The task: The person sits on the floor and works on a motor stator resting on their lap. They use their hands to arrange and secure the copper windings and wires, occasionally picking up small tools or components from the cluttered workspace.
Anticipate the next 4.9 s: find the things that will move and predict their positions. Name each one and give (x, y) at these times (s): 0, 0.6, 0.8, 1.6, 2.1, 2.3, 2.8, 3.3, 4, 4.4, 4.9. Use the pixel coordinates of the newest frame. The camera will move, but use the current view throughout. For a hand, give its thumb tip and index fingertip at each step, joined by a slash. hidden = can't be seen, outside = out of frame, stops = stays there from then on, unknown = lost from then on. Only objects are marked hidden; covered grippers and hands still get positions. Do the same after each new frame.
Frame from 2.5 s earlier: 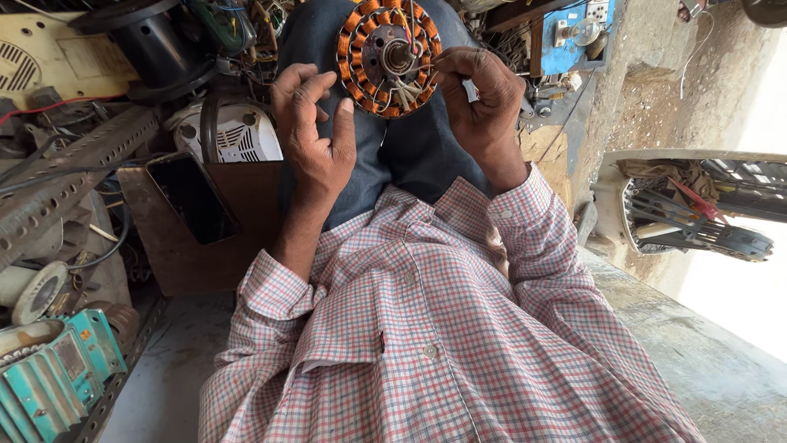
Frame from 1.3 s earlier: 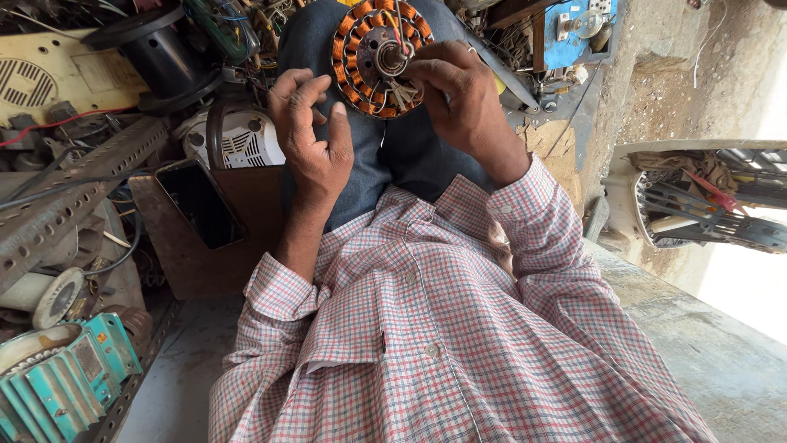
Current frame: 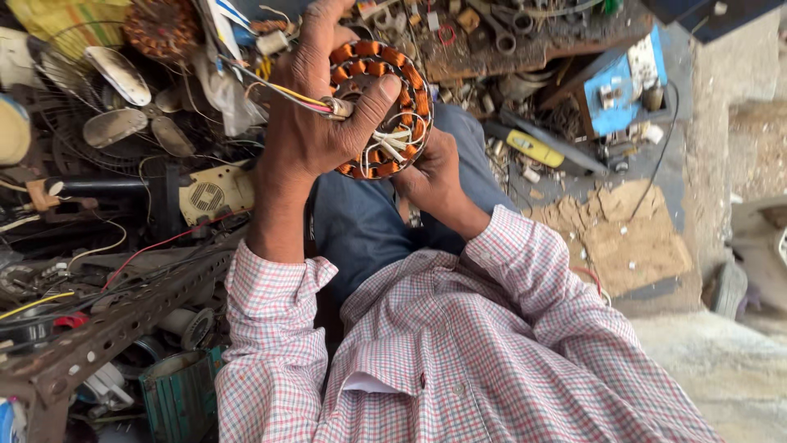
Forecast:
motor stator with copper windings: (366, 108) (285, 93) (195, 87) (252, 67) (255, 67) (263, 68) (245, 72) (238, 97) (301, 137) (404, 149) (404, 144)
left hand: (388, 84)/(346, 1) (145, 9)/outside outside outside/(188, 34) (204, 7)/(214, 22) (212, 8)/(220, 33) (195, 6)/(204, 27) (200, 28)/(193, 60) (310, 111)/(291, 83) (426, 135)/(426, 106) (412, 192)/(397, 167)
right hand: (381, 155)/(382, 137) (328, 139)/(350, 67) (227, 113)/(251, 40) (310, 109)/(328, 49) (319, 112)/(340, 41) (306, 127)/(295, 83) (310, 129)/(301, 40) (315, 148)/(304, 138) (387, 153)/(386, 120) (419, 189)/(414, 151) (419, 191)/(414, 159)

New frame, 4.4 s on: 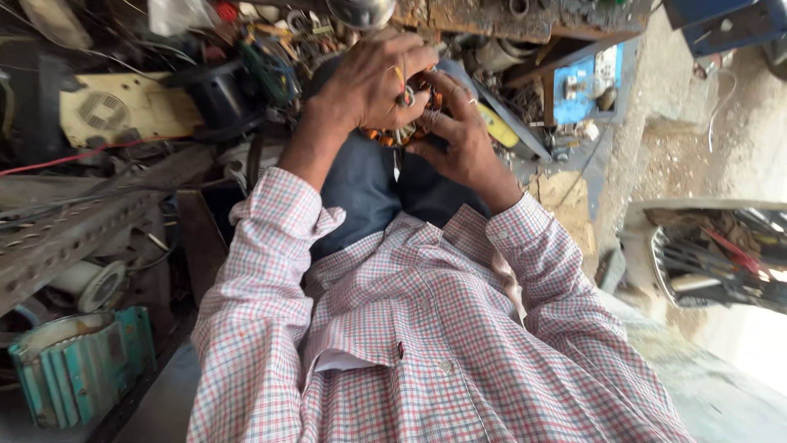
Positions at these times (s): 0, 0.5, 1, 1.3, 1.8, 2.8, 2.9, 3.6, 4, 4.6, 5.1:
motor stator with copper windings: (396, 101) (396, 95) (401, 93) (399, 93) (401, 90) (392, 89) (393, 87) (361, 33) (351, 38) (350, 37) (366, 51)
left hand: (422, 90)/(429, 56) (395, 152)/(383, 121) (405, 141)/(396, 116) (406, 140)/(396, 119) (403, 138)/(394, 122) (398, 130)/(400, 102) (399, 129)/(399, 96) (352, 64)/(340, 39) (347, 58)/(338, 41) (342, 61)/(338, 46) (327, 46)/(333, 47)
right hand: (403, 150)/(407, 106) (403, 152)/(405, 115) (418, 136)/(414, 117) (412, 142)/(408, 114) (406, 144)/(407, 113) (438, 140)/(445, 122) (428, 142)/(439, 117) (349, 81)/(371, 41) (360, 82)/(367, 72) (347, 83)/(357, 76) (374, 64)/(361, 64)

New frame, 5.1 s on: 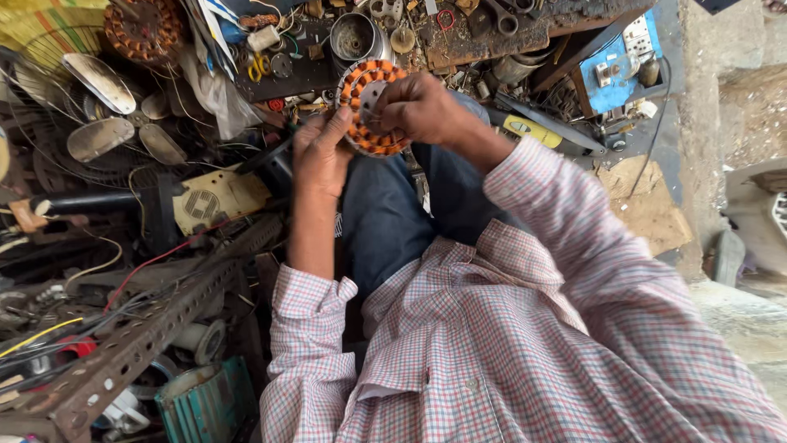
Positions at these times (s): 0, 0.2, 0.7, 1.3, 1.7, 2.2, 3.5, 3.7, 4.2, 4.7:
motor stator with copper windings: (376, 107) (418, 115) (431, 167) (434, 166) (436, 165) (437, 166) (435, 168) (437, 169) (435, 167) (434, 177)
left hand: (343, 114)/(350, 111) (383, 134)/(395, 127) (419, 229)/(411, 211) (445, 194)/(439, 193) (436, 190)/(430, 193) (444, 187)/(441, 180) (430, 180)/(425, 180) (432, 181)/(427, 181) (456, 194)/(450, 193) (423, 222)/(470, 135)
right hand: (385, 116)/(375, 118) (423, 123)/(416, 127) (446, 184)/(443, 182) (452, 183)/(453, 184) (445, 199)/(446, 188) (455, 183)/(461, 179) (468, 173)/(469, 170) (467, 198)/(470, 182) (449, 200)/(447, 200) (451, 192)/(444, 196)

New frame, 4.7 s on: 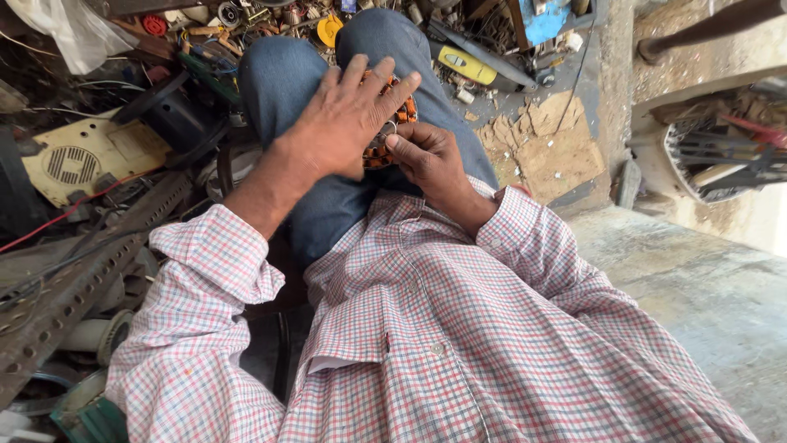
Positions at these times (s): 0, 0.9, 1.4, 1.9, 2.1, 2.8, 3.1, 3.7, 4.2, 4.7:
motor stator with copper windings: (371, 119) (355, 96) (355, 96) (351, 100) (348, 95) (349, 99) (352, 102) (355, 106) (360, 106) (353, 112)
left hand: (362, 173)/(411, 68) (379, 93)/(373, 94) (375, 105)/(372, 93) (360, 60)/(357, 50) (369, 80)/(365, 77) (372, 78)/(365, 79) (361, 69)/(359, 67) (378, 122)/(370, 122) (374, 112)/(368, 111) (369, 122)/(370, 112)
right hand: (392, 137)/(384, 142) (392, 93)/(403, 87) (394, 92)/(394, 102) (384, 142)/(386, 134) (387, 133)/(381, 111) (386, 129)/(376, 116) (388, 136)/(375, 127) (382, 125)/(374, 129) (388, 123)/(384, 127) (377, 125)/(379, 121)

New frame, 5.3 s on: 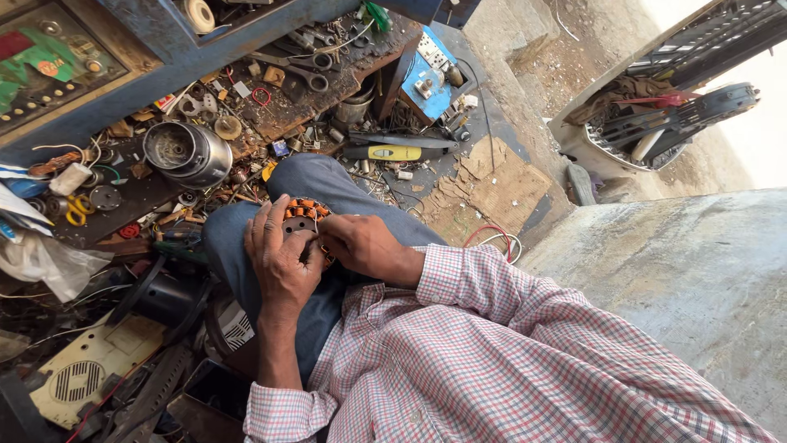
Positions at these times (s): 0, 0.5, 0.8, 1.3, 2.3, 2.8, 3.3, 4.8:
motor stator with copper windings: (301, 234) (301, 236) (300, 235) (296, 237) (280, 220) (270, 227) (284, 221) (296, 234)
left hand: (317, 242)/(310, 236) (318, 242)/(312, 235) (312, 237)/(305, 239) (320, 233)/(311, 230) (295, 230)/(289, 221) (273, 232)/(263, 228) (245, 258)/(222, 246) (307, 263)/(303, 255)
right hand: (323, 243)/(324, 232) (321, 239)/(319, 241) (318, 239)/(317, 241) (324, 249)/(320, 237) (293, 234)/(287, 214) (321, 265)/(232, 204) (324, 260)/(299, 176) unknown

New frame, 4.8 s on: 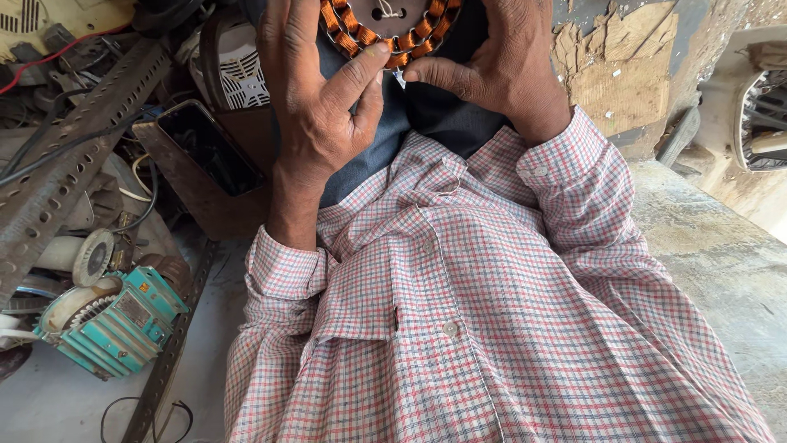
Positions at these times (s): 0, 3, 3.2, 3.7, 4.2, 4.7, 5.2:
motor stator with copper windings: (389, 10) (384, 7) outside outside stops
left hand: (379, 66)/(382, 52) (329, 39)/(308, 12) (354, 52)/(350, 35) (393, 56)/(382, 42) (367, 49)/(360, 21) (358, 42)/(345, 11) (353, 45)/(339, 12)

